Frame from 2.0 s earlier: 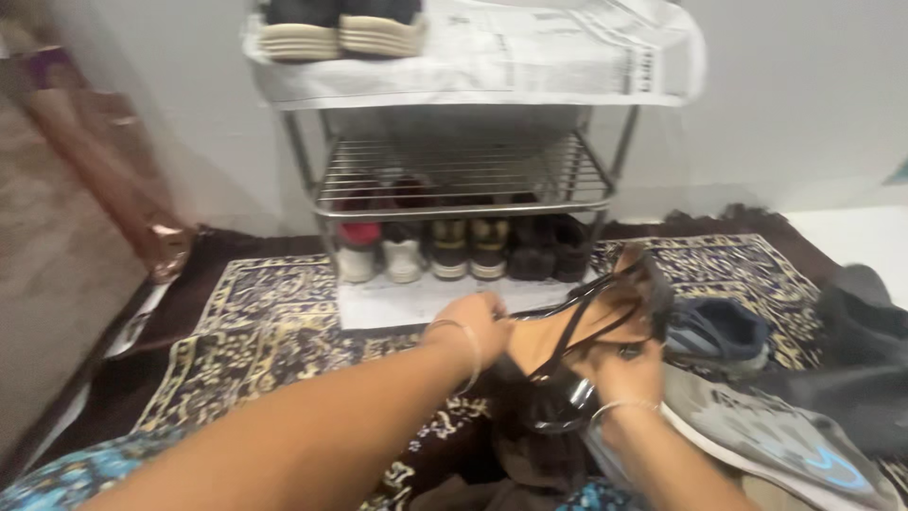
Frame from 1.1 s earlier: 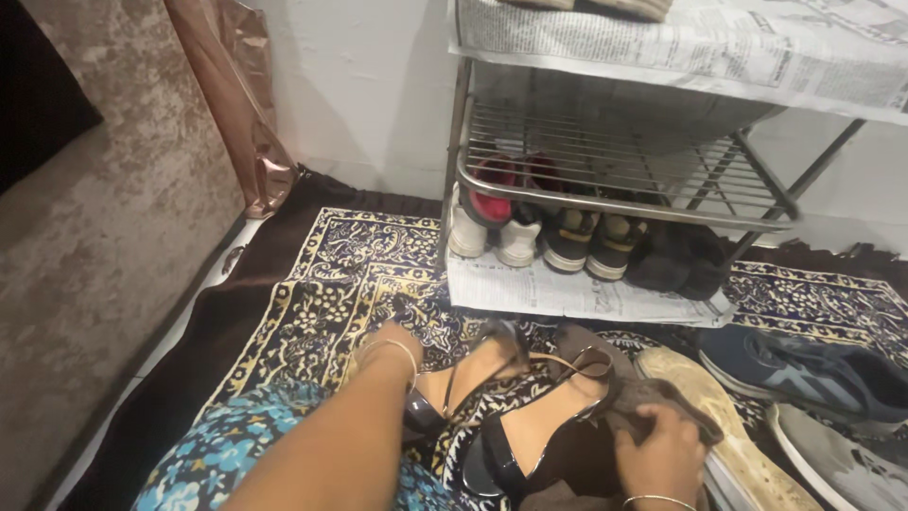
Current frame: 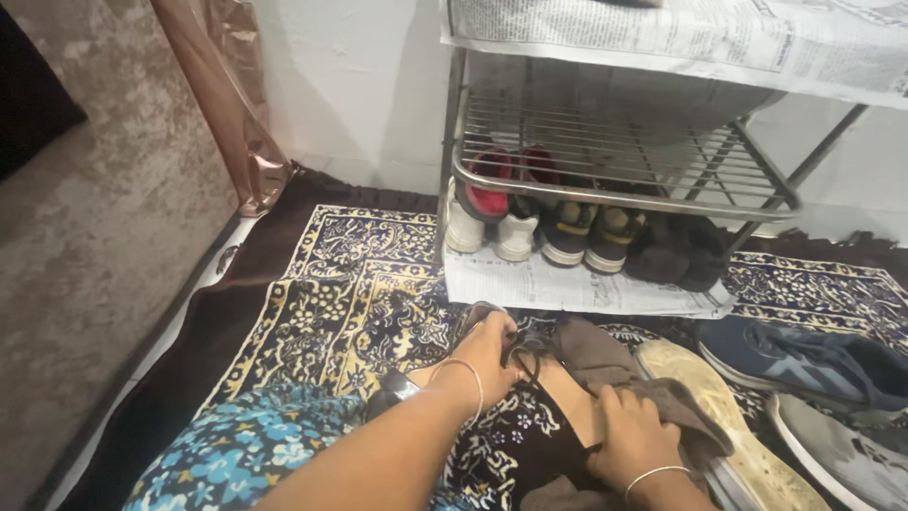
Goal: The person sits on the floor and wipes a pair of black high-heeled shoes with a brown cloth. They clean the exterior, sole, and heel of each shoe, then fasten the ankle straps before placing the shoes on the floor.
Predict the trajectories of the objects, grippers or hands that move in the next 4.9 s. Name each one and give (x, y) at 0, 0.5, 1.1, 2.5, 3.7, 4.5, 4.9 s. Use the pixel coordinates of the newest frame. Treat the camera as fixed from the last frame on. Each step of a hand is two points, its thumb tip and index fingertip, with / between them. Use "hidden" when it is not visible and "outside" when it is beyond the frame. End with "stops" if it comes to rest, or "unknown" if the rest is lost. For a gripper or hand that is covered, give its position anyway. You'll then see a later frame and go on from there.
black high-heeled sandal: (567, 402) (579, 422) (549, 426) (516, 415) (508, 406) stops
brown cloth: (638, 397) (637, 378) (764, 448) (628, 409) (604, 367) (604, 355) (607, 356)
left hand: (520, 373)/(509, 328) (524, 371)/(504, 343) (527, 375)/(508, 344) (552, 489)/(561, 426) (534, 445)/(545, 394) (535, 427)/(537, 390) (538, 423)/(541, 387)
right hand: (600, 461)/(600, 393) (658, 385)/(644, 355) (813, 396)/(842, 382) (601, 429)/(605, 392) (607, 407)/(590, 373) (585, 405)/(568, 370) (586, 418)/(567, 384)

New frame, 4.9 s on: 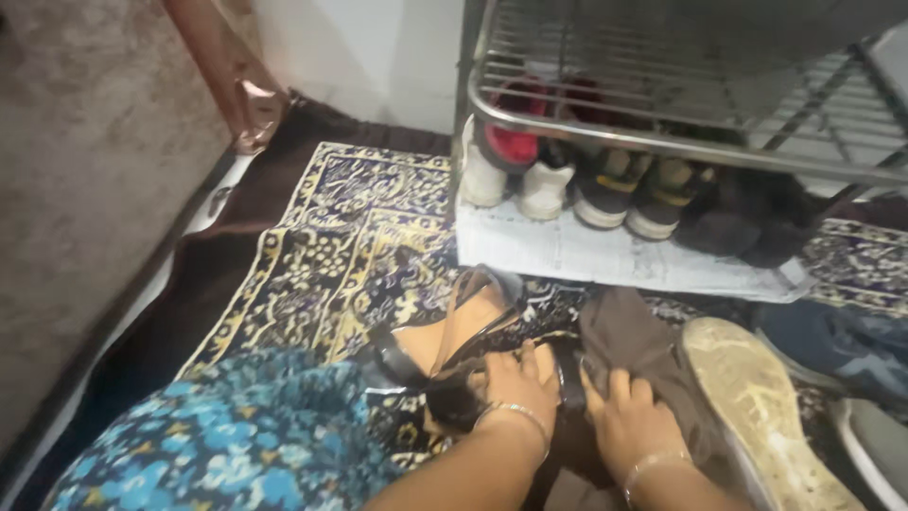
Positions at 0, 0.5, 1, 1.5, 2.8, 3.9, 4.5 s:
brown cloth: (638, 369) (635, 361) (656, 355) (676, 379) (663, 358) (635, 372) (629, 350)
left hand: (543, 418)/(550, 376) (538, 421)/(555, 377) (538, 413)/(556, 375) (552, 412)/(564, 369) (538, 417)/(562, 369) (535, 402)/(530, 364) (538, 387)/(533, 365)
right hand: (599, 415)/(581, 374) (607, 393)/(586, 349) (627, 382)/(656, 344) (583, 355)/(593, 350) (642, 372)/(651, 332) (558, 406)/(554, 353) (560, 379)/(552, 330)

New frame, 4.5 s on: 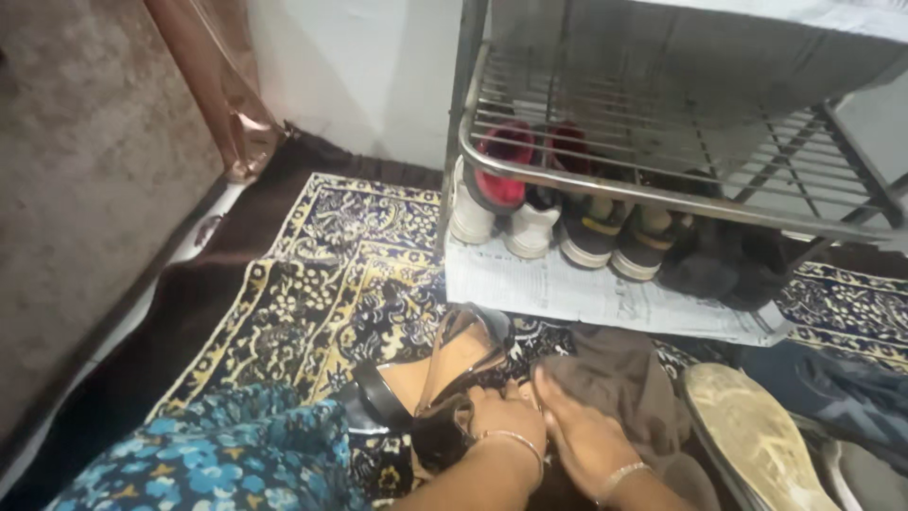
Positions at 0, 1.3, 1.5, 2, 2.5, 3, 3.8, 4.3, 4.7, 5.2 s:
black high-heeled sandal: (487, 423) (507, 438) (502, 432) (501, 428) (504, 419) (547, 438) (538, 453) (512, 461) (519, 448) (541, 456)
brown cloth: (620, 390) (640, 415) (648, 407) (644, 403) (670, 406) (666, 415) (686, 441) (614, 427) (652, 442) (645, 437)
left hand: (530, 428)/(524, 404) (536, 441)/(529, 413) (539, 444)/(534, 413) (532, 434)/(529, 401) (533, 432)/(528, 407) (561, 463)/(532, 428) outside/(494, 353) (505, 490)/(517, 362) (507, 477)/(529, 368) (516, 479)/(527, 368)
right hand: (552, 419)/(543, 368) (650, 437)/(639, 418) (583, 397)/(579, 387) (575, 401)/(571, 390) (608, 418)/(600, 385) (643, 450)/(640, 424) (612, 444)/(609, 411) (515, 478)/(499, 450) (552, 472)/(522, 453) (591, 480)/(576, 475)

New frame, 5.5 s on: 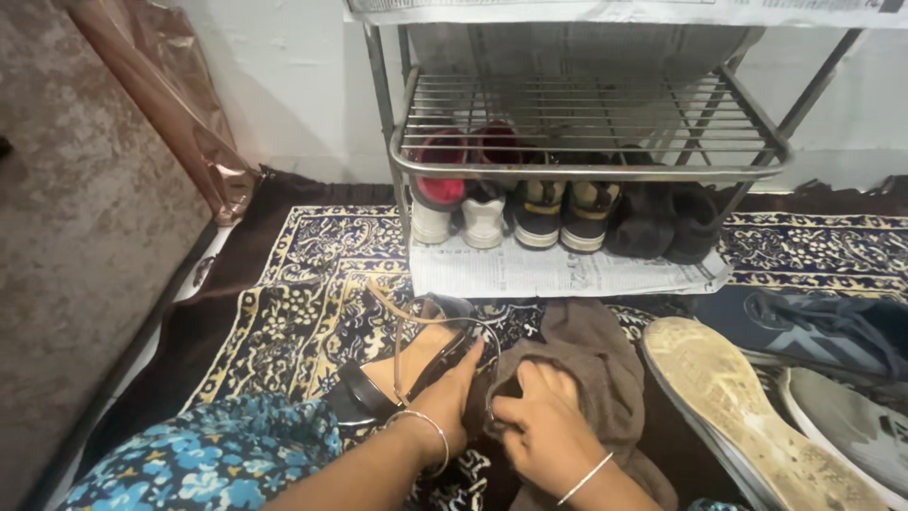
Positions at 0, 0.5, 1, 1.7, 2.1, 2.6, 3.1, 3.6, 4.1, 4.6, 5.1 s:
black high-heeled sandal: (482, 405) (484, 396) (485, 409) (494, 409) (490, 408) (490, 408) (493, 411) (522, 416) (512, 413) (505, 404) (492, 411)
brown cloth: (592, 386) (590, 385) (588, 408) (583, 406) (577, 397) (581, 394) (584, 396) (602, 402) (593, 390) (598, 387) (577, 388)
left hand: (473, 431)/(476, 333) (475, 431)/(477, 334) (487, 457)/(486, 343) (492, 452)/(485, 341) (484, 458)/(479, 347) (482, 456)/(472, 343) (490, 465)/(482, 340) (490, 464)/(482, 344) (489, 463)/(479, 350) (492, 456)/(483, 346) (487, 435)/(486, 373)
right hand: (510, 426)/(498, 412) (519, 417)/(513, 400) (503, 416)/(497, 399) (516, 412)/(531, 396) (518, 394)/(542, 381) (521, 398)/(537, 385) (525, 396)/(543, 382) (567, 464)/(565, 446) (570, 452)/(575, 424) (544, 456)/(538, 398) (532, 449)/(506, 398)

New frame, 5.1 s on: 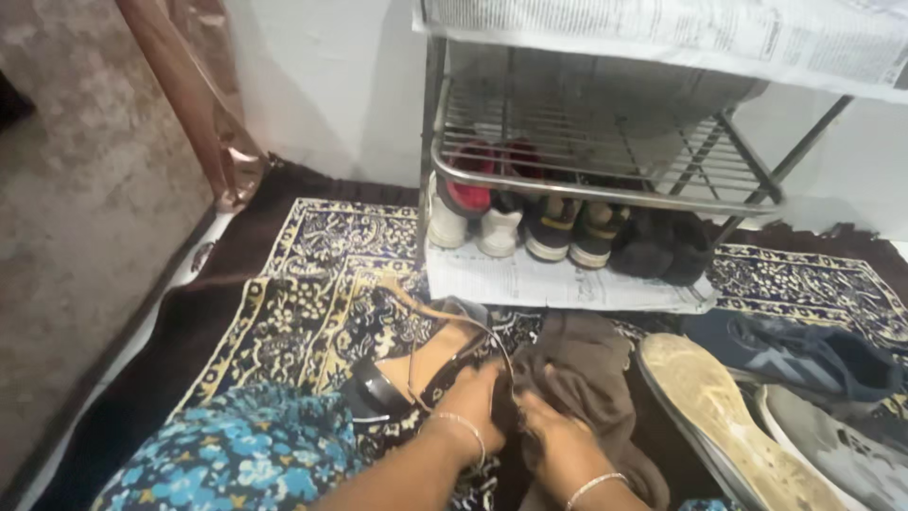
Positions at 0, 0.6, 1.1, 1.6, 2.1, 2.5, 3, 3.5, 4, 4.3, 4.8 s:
black high-heeled sandal: (509, 412) (522, 411) (523, 404) (519, 404) (520, 403) (537, 386) (526, 402) (543, 410) (551, 417) (541, 419) (556, 408)
brown cloth: (585, 393) (592, 388) (586, 369) (591, 378) (594, 369) (623, 364) (596, 366) (600, 368) (590, 367) (582, 363) (595, 355)
left hand: (505, 434)/(503, 375) (506, 446)/(509, 369) (503, 447)/(500, 361) (500, 438)/(495, 359) (499, 436)/(488, 365) (496, 422)/(492, 363) (506, 438)/(491, 365) (527, 432)/(518, 374) (534, 430)/(518, 385) (538, 432)/(518, 387) (538, 424)/(514, 378)
right hand: (540, 450)/(516, 401) (554, 435)/(542, 388) (561, 408)/(551, 371) (577, 378)/(576, 362) (550, 393)/(555, 389) (605, 381)/(605, 368) (553, 377)/(552, 349) (541, 383)/(547, 363) (521, 384)/(538, 372) (510, 359)/(531, 371) (535, 373)/(528, 360)

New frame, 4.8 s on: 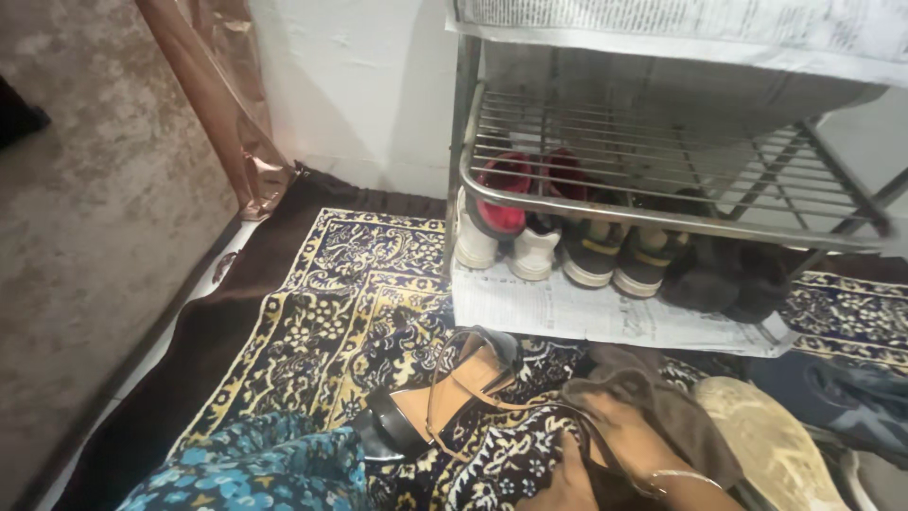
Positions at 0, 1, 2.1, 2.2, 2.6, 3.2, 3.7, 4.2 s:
black high-heeled sandal: (603, 461) (541, 452) (563, 435) (573, 451) (586, 479) (622, 462) (568, 415) (616, 434)
brown cloth: (653, 406) (646, 441) (656, 442) (663, 451) (650, 464) (674, 502) (615, 486) (705, 493)
left hand: (582, 477)/(555, 420) outside/(516, 423) (576, 488)/(540, 428) (587, 443)/(564, 435) (556, 412)/(571, 443) (610, 415)/(638, 428) (585, 385)/(585, 418) (640, 387)/(642, 402)
right hand: (581, 421)/(572, 402) (565, 465)/(565, 429) (624, 458)/(620, 445) (625, 459)/(627, 454) (617, 415)/(604, 420) (701, 408)/(692, 427) (598, 412)/(615, 402) (803, 412)/(739, 395)

